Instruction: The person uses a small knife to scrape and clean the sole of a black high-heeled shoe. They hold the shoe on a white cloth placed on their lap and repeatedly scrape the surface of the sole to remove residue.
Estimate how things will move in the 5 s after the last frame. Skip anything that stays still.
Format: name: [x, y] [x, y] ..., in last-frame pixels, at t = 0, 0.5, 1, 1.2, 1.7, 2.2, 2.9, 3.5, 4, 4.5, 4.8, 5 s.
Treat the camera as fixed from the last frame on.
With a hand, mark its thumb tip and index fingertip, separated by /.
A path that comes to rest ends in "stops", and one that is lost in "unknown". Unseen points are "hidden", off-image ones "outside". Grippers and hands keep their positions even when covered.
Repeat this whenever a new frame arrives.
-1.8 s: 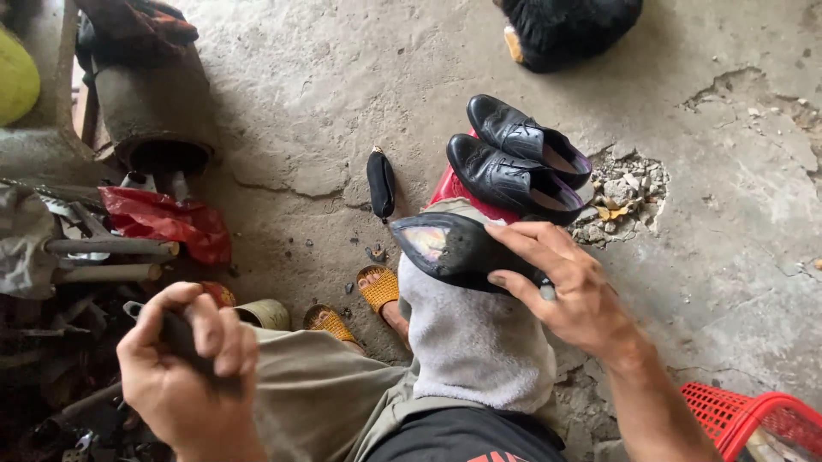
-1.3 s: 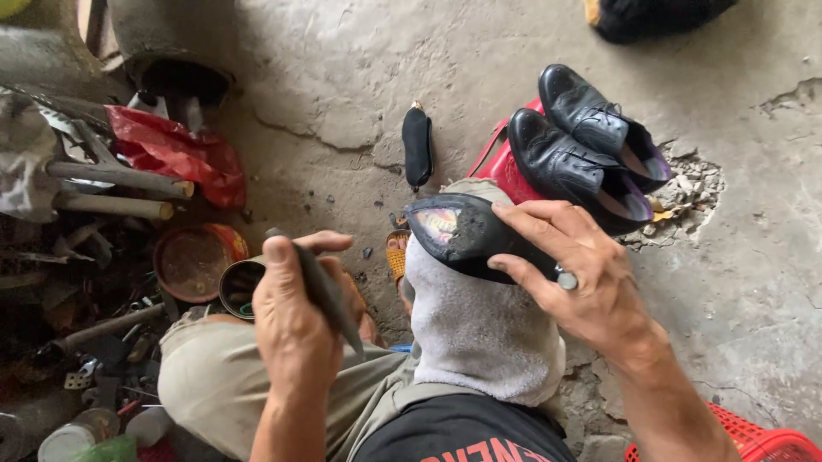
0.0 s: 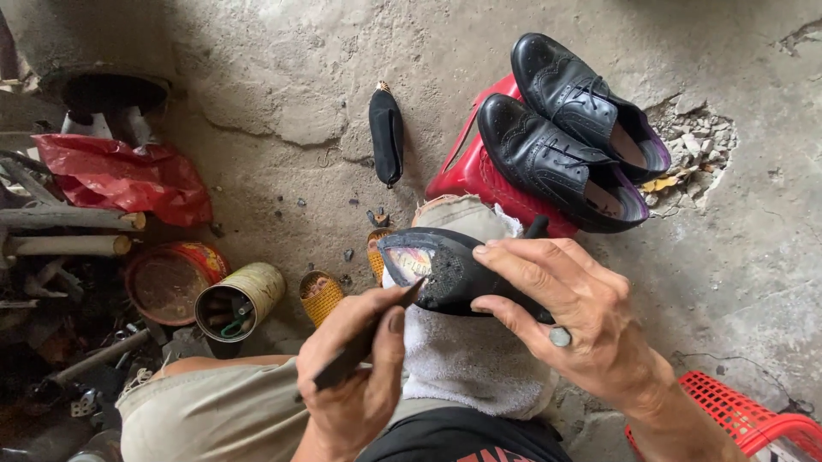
small flat steel knife: [363, 340] [403, 333] [407, 319] [411, 312] [414, 316] [419, 324] [425, 339] [430, 350] [424, 351] [420, 354] stops
left hand: [393, 315]/[398, 293] [424, 313]/[432, 282] [430, 291]/[435, 271] [434, 278]/[437, 265] [434, 283]/[442, 263] [438, 292]/[445, 272] [439, 308]/[443, 283] [443, 322]/[446, 293] [436, 326]/[440, 297] [430, 332]/[434, 301] stops
right hand: [479, 299]/[480, 251] [476, 296]/[468, 255] [475, 292]/[467, 247] [473, 288]/[465, 244] [470, 283]/[460, 243] [472, 282]/[463, 241] [474, 279]/[467, 237] [477, 273]/[470, 232] [473, 276]/[467, 232] stops

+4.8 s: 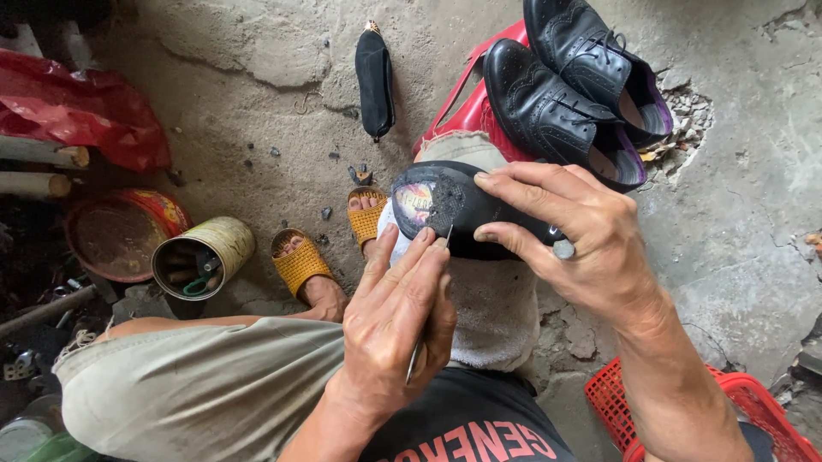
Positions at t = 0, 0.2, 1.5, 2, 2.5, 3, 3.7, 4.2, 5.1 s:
black high-heeled shoe with worn sole: [474, 212] [474, 213] [473, 211] [471, 218] [463, 216] [461, 215] [458, 224] stops
small flat steel knife: [428, 308] [426, 310] [421, 314] [392, 327] [401, 263] [409, 255] [412, 308] [409, 323] [408, 328]
left hand: [440, 285]/[446, 253] [438, 287]/[445, 255] [431, 300]/[440, 262] [406, 303]/[428, 276] [424, 234]/[435, 218] [436, 219]/[447, 212] [428, 275]/[438, 251] [423, 296]/[433, 267] [420, 312]/[429, 274]
right hand: [482, 227]/[481, 181] [480, 228]/[482, 181] [481, 227]/[484, 181] [480, 236]/[486, 191] [473, 240]/[473, 191] [473, 237]/[470, 190] [467, 241]/[465, 194] stops

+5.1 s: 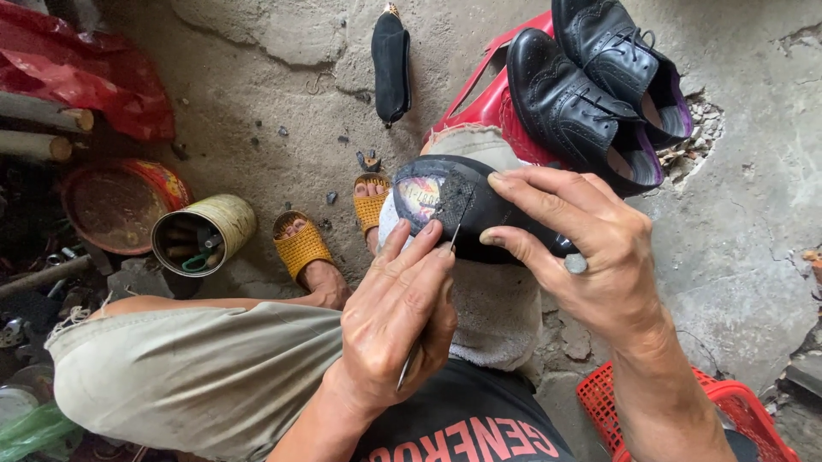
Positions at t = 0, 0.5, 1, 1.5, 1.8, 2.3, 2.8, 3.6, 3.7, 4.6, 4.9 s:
black high-heeled shoe with worn sole: [480, 212] [479, 212] [483, 208] [488, 198] [488, 195] [487, 199] [495, 197] [493, 192] [493, 192] stops
small flat steel knife: [426, 311] [426, 312] [359, 258] [387, 246] [393, 236] [398, 242] [408, 227] [414, 234] [408, 239] [420, 236] [404, 247]
left hand: [440, 294]/[451, 256] [442, 297]/[451, 266] [360, 239]/[375, 236] [379, 234]/[397, 225] [388, 224]/[404, 213] [393, 232]/[408, 219] [406, 212]/[421, 201] [412, 218]/[431, 204] [409, 221]/[426, 208] [425, 218]/[438, 207] [401, 247]/[414, 227]
right hand: [488, 227]/[495, 180] [489, 228]/[497, 181] [506, 230]/[521, 177] [509, 221]/[529, 169] [506, 216]/[528, 163] [501, 218]/[524, 168] [505, 211]/[531, 163] [507, 211]/[530, 161] [505, 213]/[529, 162] [508, 212]/[531, 160] [511, 210]/[535, 158]

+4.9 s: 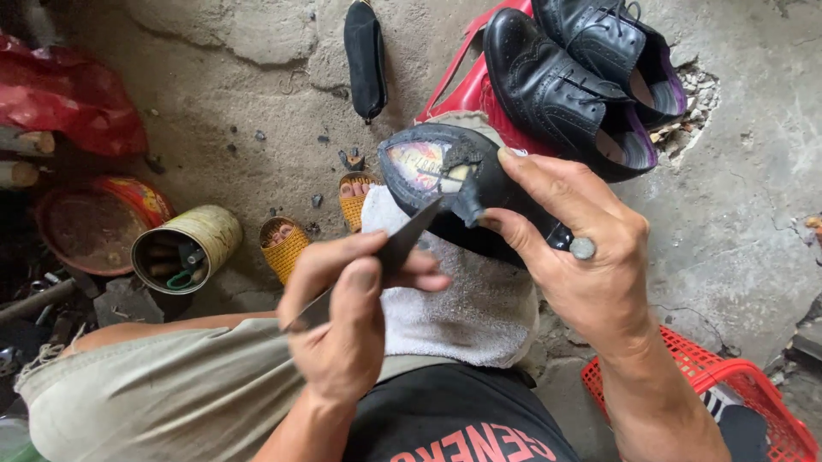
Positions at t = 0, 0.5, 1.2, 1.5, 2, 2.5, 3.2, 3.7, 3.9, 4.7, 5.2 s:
black high-heeled shoe with worn sole: [473, 193] [473, 188] [472, 200] [458, 212] [452, 206] [453, 201] [458, 199] [462, 193] [459, 193] [466, 202] [466, 202]
small flat steel knife: [367, 268] [351, 282] [359, 285] [389, 310] [406, 287] [412, 284] [424, 268] [434, 249] [431, 248] [415, 296] [384, 245]
left hand: [364, 269]/[379, 244] [387, 270]/[397, 234] [372, 278]/[383, 248] [412, 308]/[411, 259] [424, 291]/[424, 245] [429, 288]/[426, 242] [442, 266]/[437, 220] [456, 236]/[450, 198] [447, 241]/[444, 195] [420, 315]/[420, 268] [369, 256]/[384, 224]
right hand: [487, 213]/[508, 157] [495, 211]/[509, 155] [489, 231]/[513, 174] [477, 246]/[491, 195] [474, 237]/[481, 188] [475, 230]/[486, 180] [477, 230]/[484, 181] [478, 224]/[488, 173] [480, 218]/[484, 172] [488, 229]/[497, 179] [487, 232]/[502, 178]

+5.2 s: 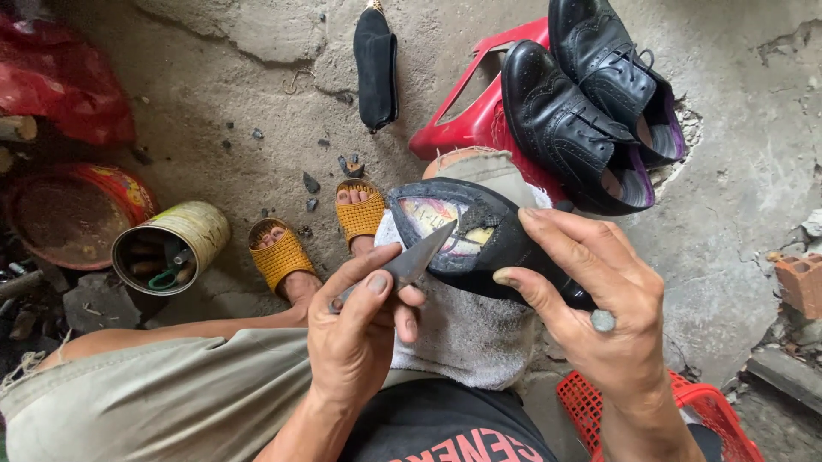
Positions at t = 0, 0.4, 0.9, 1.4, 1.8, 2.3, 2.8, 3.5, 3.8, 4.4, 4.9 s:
small flat steel knife: [397, 271] [414, 262] [417, 264] [401, 254] [412, 255] [441, 259] [444, 251] [409, 260] [434, 273] [427, 282] [405, 289]
left hand: [382, 281]/[397, 248] [396, 268]/[415, 239] [403, 272]/[420, 237] [397, 277]/[393, 233] [386, 265]/[402, 237] [427, 270]/[436, 232] [423, 259]/[436, 224] [394, 275]/[396, 241] [422, 285]/[430, 253] [414, 295]/[424, 269] [406, 313]/[386, 282]

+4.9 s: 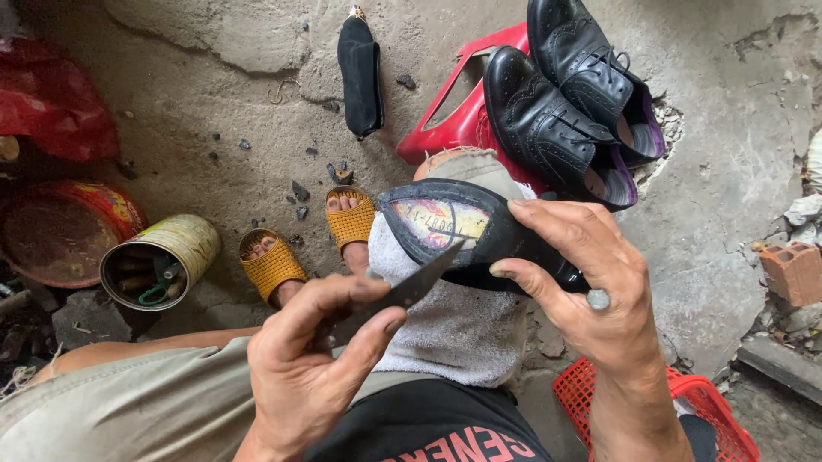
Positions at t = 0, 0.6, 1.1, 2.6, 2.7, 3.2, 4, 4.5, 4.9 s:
small flat steel knife: [396, 298] [426, 255] [415, 253] [382, 299] [338, 312] [426, 273] [344, 246] [358, 256] [392, 261]
left hand: [397, 321]/[376, 292] [435, 289]/[447, 254] [424, 283]/[434, 250] [373, 336]/[384, 305] [360, 312]/[369, 280] [425, 286]/[430, 248] [337, 255]/[338, 218] [362, 243]/[375, 214] [391, 262]/[407, 230]
right hand: [496, 265]/[517, 212] [499, 263]/[517, 212] [497, 261]/[516, 210] [503, 261]/[523, 206] [502, 262]/[523, 208] [504, 264]/[524, 209] [509, 262]/[527, 206] [513, 259]/[534, 202] [513, 258]/[534, 203]

